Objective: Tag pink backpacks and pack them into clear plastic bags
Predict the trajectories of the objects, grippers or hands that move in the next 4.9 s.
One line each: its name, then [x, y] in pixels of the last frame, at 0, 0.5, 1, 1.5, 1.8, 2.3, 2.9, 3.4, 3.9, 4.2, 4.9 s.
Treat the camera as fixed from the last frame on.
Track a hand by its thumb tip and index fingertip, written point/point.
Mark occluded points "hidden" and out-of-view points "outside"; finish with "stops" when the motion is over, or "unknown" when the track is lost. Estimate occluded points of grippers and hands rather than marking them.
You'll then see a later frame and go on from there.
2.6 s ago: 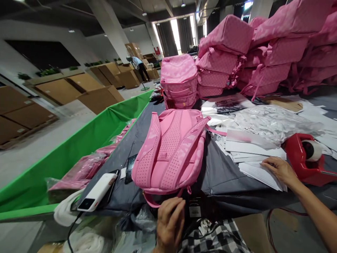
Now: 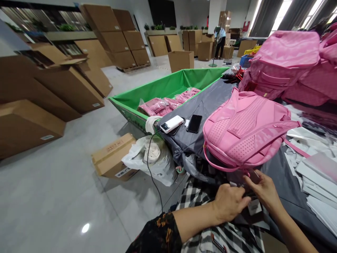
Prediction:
black hang tag with barcode: [254, 205] [249, 202] [251, 203] hidden hidden hidden hidden [242, 198] [250, 204] [247, 205] [247, 207]
small translucent paper sleeve: [253, 204] [249, 199] [260, 200] [253, 225] [252, 225] [254, 215] [244, 208] [244, 196] [251, 201] [249, 200] [252, 203]
left hand: [244, 198]/[241, 195] [239, 176]/[235, 171] [242, 173]/[238, 171] [240, 170]/[237, 172] [239, 173]/[240, 172] [243, 175]/[236, 169] [245, 173]/[244, 180] [240, 178]/[240, 175] [250, 177]/[249, 173] [249, 180]/[243, 178] [249, 182]/[242, 181]
right hand: [242, 175]/[244, 178] [242, 174]/[243, 176] [255, 170]/[254, 171] [243, 178]/[238, 171] [246, 185]/[238, 174] [245, 178]/[246, 171] [244, 177]/[242, 175] [247, 176]/[246, 177] [246, 171]/[248, 178] [293, 190]/[287, 191] outside

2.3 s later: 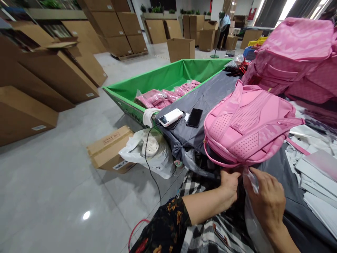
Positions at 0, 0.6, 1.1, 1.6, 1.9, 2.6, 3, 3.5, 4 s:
black hang tag with barcode: hidden hidden [243, 194] [253, 199] [254, 202] [256, 206] [258, 208] [252, 201] [251, 199]
small translucent paper sleeve: [253, 211] [244, 203] [244, 192] [251, 197] [248, 195] [250, 198] [252, 201] [249, 196] [248, 194]
piece of clear tape: hidden hidden hidden hidden hidden outside outside [248, 172] [247, 174]
left hand: [243, 171]/[236, 165] [246, 169]/[244, 177] [241, 174]/[240, 171] [251, 174]/[250, 169] [249, 176]/[242, 174] [250, 178]/[242, 176] [253, 178]/[244, 177] [259, 177]/[253, 171] [247, 172]/[244, 170]
right hand: [246, 174]/[247, 167] [245, 174]/[242, 171] [248, 173]/[246, 173] [247, 167]/[248, 174] [293, 187]/[286, 188] outside outside [251, 171]/[255, 179] [250, 171]/[249, 176]

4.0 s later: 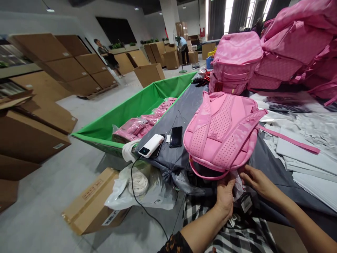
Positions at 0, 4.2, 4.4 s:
pink backpack: [222, 132] [233, 139] [233, 141]
left hand: [236, 176]/[235, 172] [224, 108]/[218, 109] [230, 106]/[229, 99]
right hand: [239, 173]/[241, 177] [242, 171]/[241, 171] [272, 117]/[270, 124]

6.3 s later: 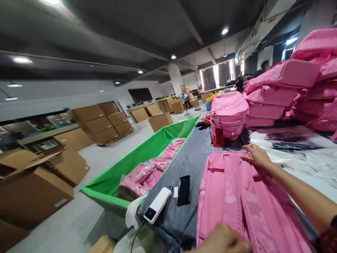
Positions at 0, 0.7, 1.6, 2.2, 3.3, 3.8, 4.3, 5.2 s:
pink backpack: [242, 204] [244, 199] [255, 219] [250, 205] [249, 195] [245, 197] [253, 207] [245, 190]
left hand: [245, 232]/[238, 252] [224, 155]/[224, 156] [244, 173]/[235, 160] [250, 184]/[239, 169] [244, 178]/[238, 167] [244, 178]/[239, 168] [239, 171]/[234, 164] [252, 205]/[250, 197]
right hand: [238, 154]/[242, 152] [245, 164]/[243, 158] [243, 164]/[240, 162] [254, 160]/[252, 158] [226, 164]/[225, 165] [222, 160]/[221, 162] [231, 166]/[226, 161] [243, 190]/[237, 188]

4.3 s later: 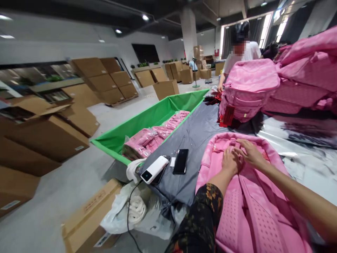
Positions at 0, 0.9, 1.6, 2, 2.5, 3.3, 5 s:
pink backpack: [247, 193] [243, 175] [244, 183] [244, 205] [239, 186] [240, 180] [242, 192]
large clear plastic bag: [298, 137] [298, 137] [298, 137] [298, 137] [298, 137] outside [249, 174]
left hand: [242, 158]/[238, 150] [247, 193]/[247, 185] [239, 199]/[244, 178] [255, 224]/[246, 190] [262, 195]/[258, 174] [262, 194]/[257, 173] [190, 172]/[192, 167]
right hand: [235, 151]/[231, 145] [244, 179]/[237, 175] [236, 220]/[233, 217] [255, 173]/[250, 163] [280, 145]/[279, 146] [316, 122]/[312, 130] outside/[332, 207]

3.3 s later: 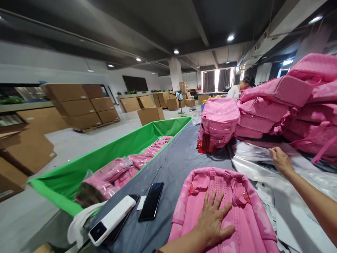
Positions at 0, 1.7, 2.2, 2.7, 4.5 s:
pink backpack: [221, 214] [224, 232] stops
large clear plastic bag: [269, 160] [220, 205] [231, 165] [225, 173] [219, 214]
left hand: [238, 231]/[233, 203] [156, 217]/[159, 209] [191, 150]/[191, 155] [191, 184]/[189, 186] outside
right hand: [268, 146]/[268, 153] [307, 244]/[298, 234] [277, 169]/[282, 181] unknown

